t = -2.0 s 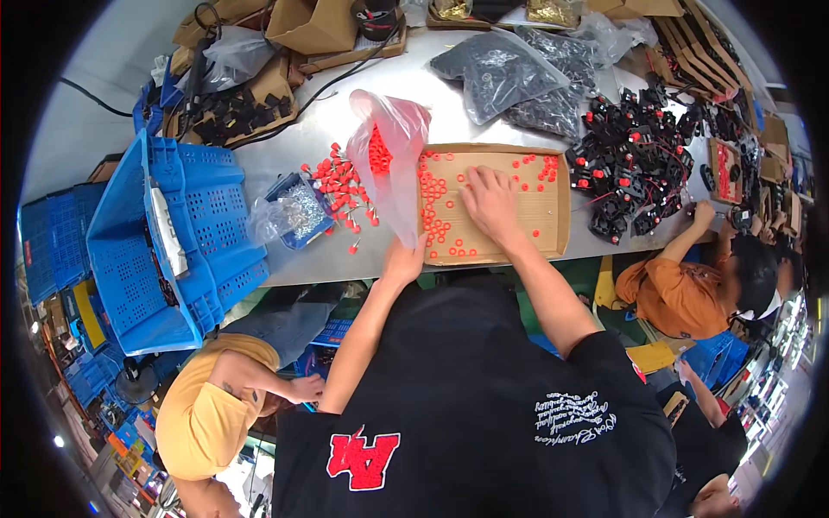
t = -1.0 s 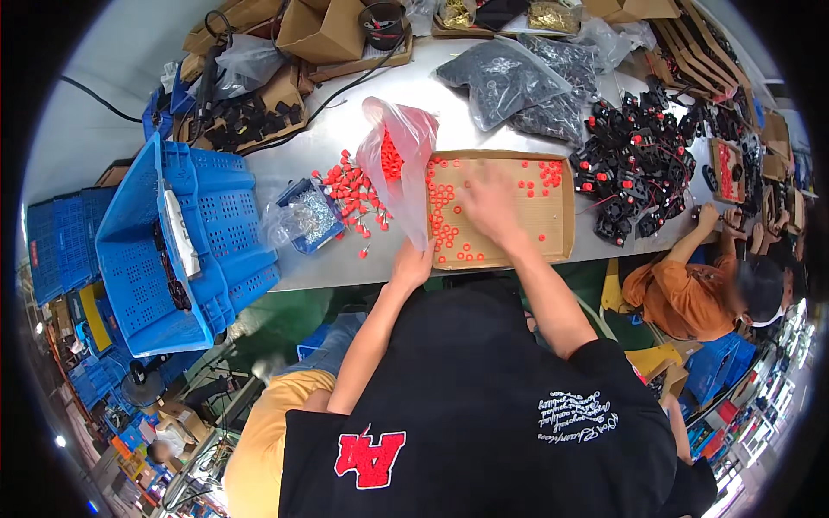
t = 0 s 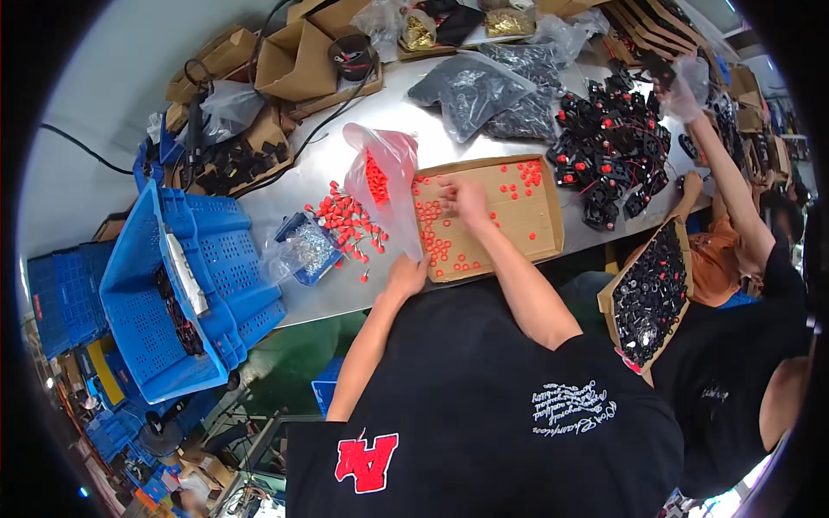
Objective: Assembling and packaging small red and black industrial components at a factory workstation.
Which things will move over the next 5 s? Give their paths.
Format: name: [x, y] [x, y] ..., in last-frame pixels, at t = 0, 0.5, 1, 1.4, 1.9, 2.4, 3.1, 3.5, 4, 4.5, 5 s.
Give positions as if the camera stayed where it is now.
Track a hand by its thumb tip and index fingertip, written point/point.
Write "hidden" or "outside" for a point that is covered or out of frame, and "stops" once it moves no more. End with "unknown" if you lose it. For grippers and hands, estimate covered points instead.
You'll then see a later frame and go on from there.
left hand: [434, 254]/[420, 249] [427, 256]/[418, 254] [423, 253]/[412, 255] [430, 253]/[420, 250] [431, 253]/[420, 247] [424, 254]/[417, 253] [413, 254]/[410, 250] [411, 254]/[407, 252] [412, 252]/[409, 248] [417, 242]/[410, 235] [428, 244]/[417, 243]
right hand: [444, 179]/[437, 184] [418, 194]/[419, 193] [427, 193]/[424, 194] [430, 181]/[432, 177] [425, 178]/[429, 181] [414, 187]/[412, 189] [406, 189]/[406, 187] [408, 189]/[410, 192] [435, 180]/[426, 190] [464, 204]/[462, 207] [471, 229]/[468, 222]

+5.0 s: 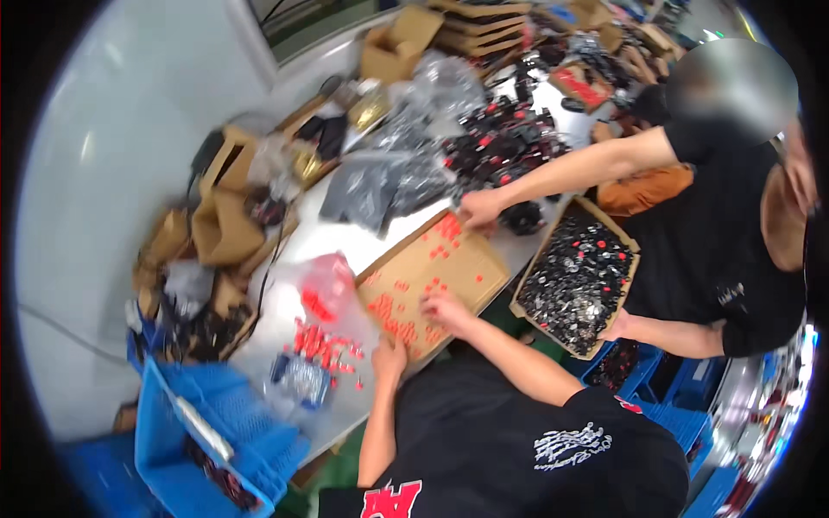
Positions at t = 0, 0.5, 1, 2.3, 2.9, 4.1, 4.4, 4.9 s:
handful of red-capped screws: hidden hidden hidden [327, 338] [429, 283] hidden hidden hidden
left hand: [396, 333]/[389, 337] [399, 338]/[392, 341] [378, 356]/[373, 356] [361, 377]/[332, 373] [345, 371]/[334, 375] [358, 380]/[333, 373] [357, 369]/[346, 366] [339, 370]/[337, 372]
right hand: [423, 301]/[418, 297] [432, 319]/[434, 299] [404, 376]/[396, 346] [334, 350]/[325, 337] [417, 284]/[421, 272] [321, 370]/[296, 349] [320, 358]/[313, 347] [309, 348]/[311, 340]

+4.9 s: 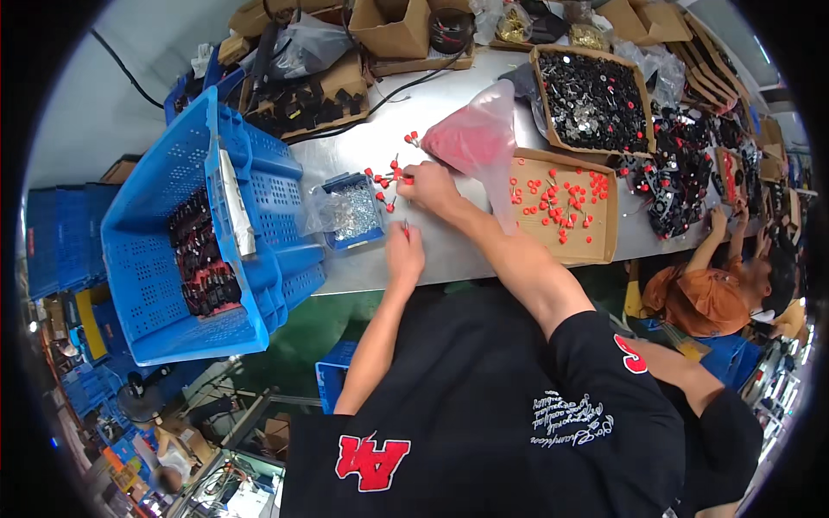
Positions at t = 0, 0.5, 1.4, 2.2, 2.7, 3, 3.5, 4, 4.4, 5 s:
shallow cardboard tray of red caps: [561, 207] [561, 207] [561, 207] [561, 207] [561, 207] [561, 207] [561, 207] [561, 207] [545, 209] [546, 233]
handful of red-capped screws: [409, 180] [561, 195] hidden hidden hidden hidden hidden hidden hidden hidden
handful of red-capped screws: [383, 181] [383, 181] [383, 181] [375, 165] [389, 167] [386, 168] [446, 231] [563, 214] hidden hidden
left hand: [417, 226]/[409, 226] [513, 232]/[498, 219] [405, 237]/[397, 228] [377, 233]/[372, 243] [377, 232]/[370, 240] [374, 243]/[369, 245] [423, 215]/[405, 203] [467, 205]/[456, 200] [489, 224]/[475, 226] [549, 128]/[521, 121]
right hand: [404, 185]/[410, 179] [562, 183]/[554, 188] [407, 236]/[422, 190] [372, 178]/[369, 137] [382, 172]/[384, 165] [381, 175]/[382, 167] [445, 210]/[444, 217] [560, 212]/[573, 203] [601, 232]/[604, 227] [602, 254]/[599, 256]

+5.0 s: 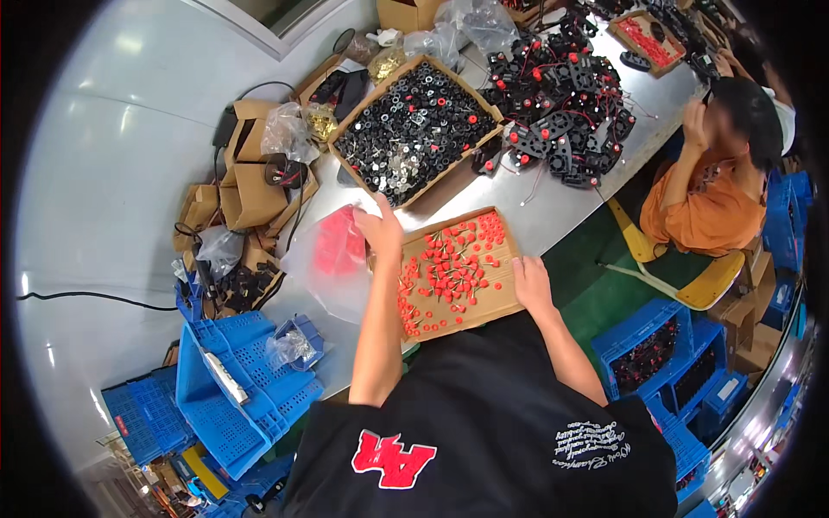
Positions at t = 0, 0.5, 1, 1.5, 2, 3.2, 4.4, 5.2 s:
cardboard tray of black parts and washers: [416, 133] [416, 132] [417, 136] [411, 90] [422, 113] [396, 180] stops
left hand: [383, 197]/[368, 205] [360, 176]/[381, 185] [366, 189]/[360, 189] [335, 140]/[332, 138] [346, 172]/[343, 167] [376, 238]/[353, 227] [396, 283]/[397, 274] [395, 288]/[398, 279]
right hand: [519, 259]/[525, 258] [469, 127]/[461, 134] [473, 126]/[457, 123] [489, 65]/[462, 56] [497, 101]/[474, 90] [455, 179]/[460, 172] [419, 197]/[426, 194] [502, 155]/[496, 161]

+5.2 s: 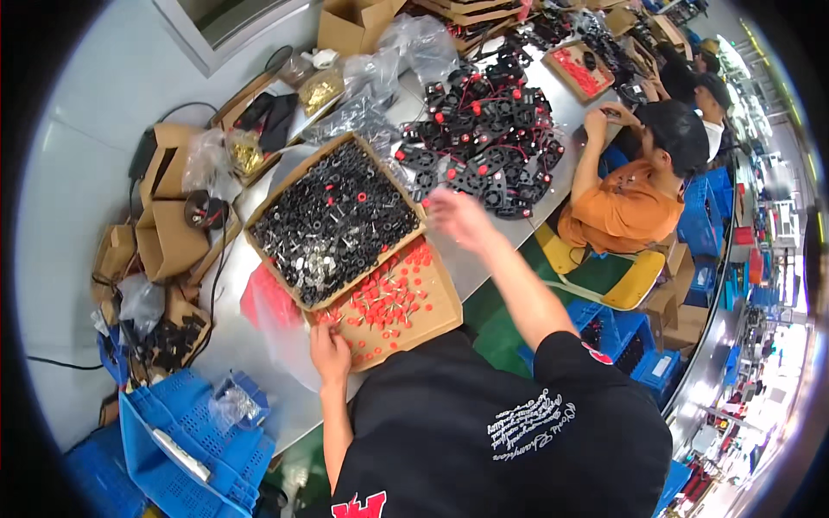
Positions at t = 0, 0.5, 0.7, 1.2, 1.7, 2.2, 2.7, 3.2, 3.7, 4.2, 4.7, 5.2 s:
left hand: [336, 336]/[338, 325] [339, 333]/[339, 324] [348, 334]/[345, 324] [359, 331]/[355, 320] [352, 269]/[347, 262] [347, 287]/[345, 282] [344, 301]/[342, 295] [346, 314]/[344, 311] [356, 315]/[354, 312] [343, 320]/[339, 315] [338, 329]/[335, 323] [357, 308]/[366, 299]
right hand: [442, 193]/[436, 200] [570, 122]/[568, 120] [533, 143]/[532, 139] [355, 196]/[356, 190] [333, 201]/[337, 196] [352, 192]/[346, 195] [426, 164]/[419, 166] [573, 115]/[571, 116] [424, 193]/[421, 190] [389, 248]/[398, 242] [392, 242]/[396, 236] [375, 301]/[365, 293]

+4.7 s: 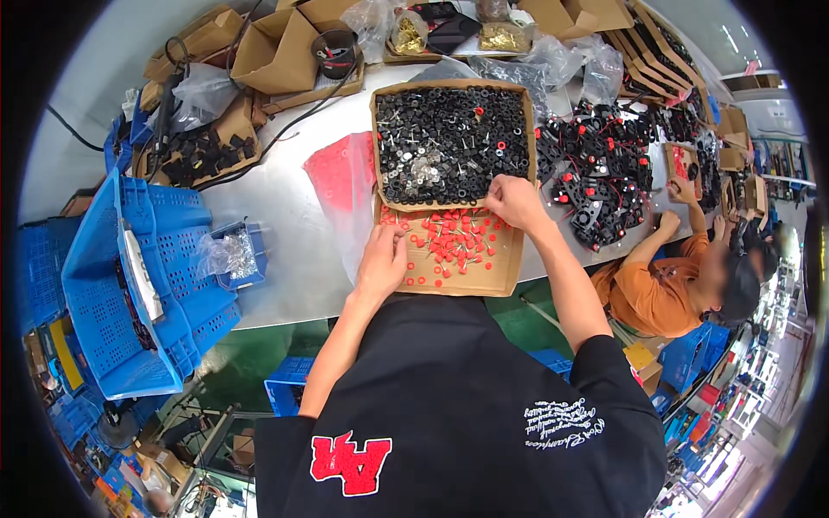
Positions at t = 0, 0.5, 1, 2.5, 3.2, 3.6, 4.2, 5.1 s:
shallow cardboard tray of red caps: [448, 246] [448, 246] [448, 246] [448, 246] [448, 246] [442, 251] [450, 254] [452, 276]
clear plastic bag of red caps: [342, 189] [342, 189] [342, 189] [342, 189] [342, 189] [342, 189] [342, 189] [337, 163]
left hand: [402, 238]/[401, 232] [458, 228]/[463, 226] [466, 242]/[469, 248] [478, 113]/[474, 107] [441, 248]/[432, 245] [376, 264]/[364, 262] [390, 249]/[378, 254] [375, 166]/[365, 172]
right hand: [495, 196]/[500, 193] [478, 232]/[471, 220] [477, 249]/[472, 236] [510, 145]/[511, 151] [499, 240]/[505, 230] [502, 275]/[508, 271] [518, 275]/[512, 267] [511, 295]/[507, 284]

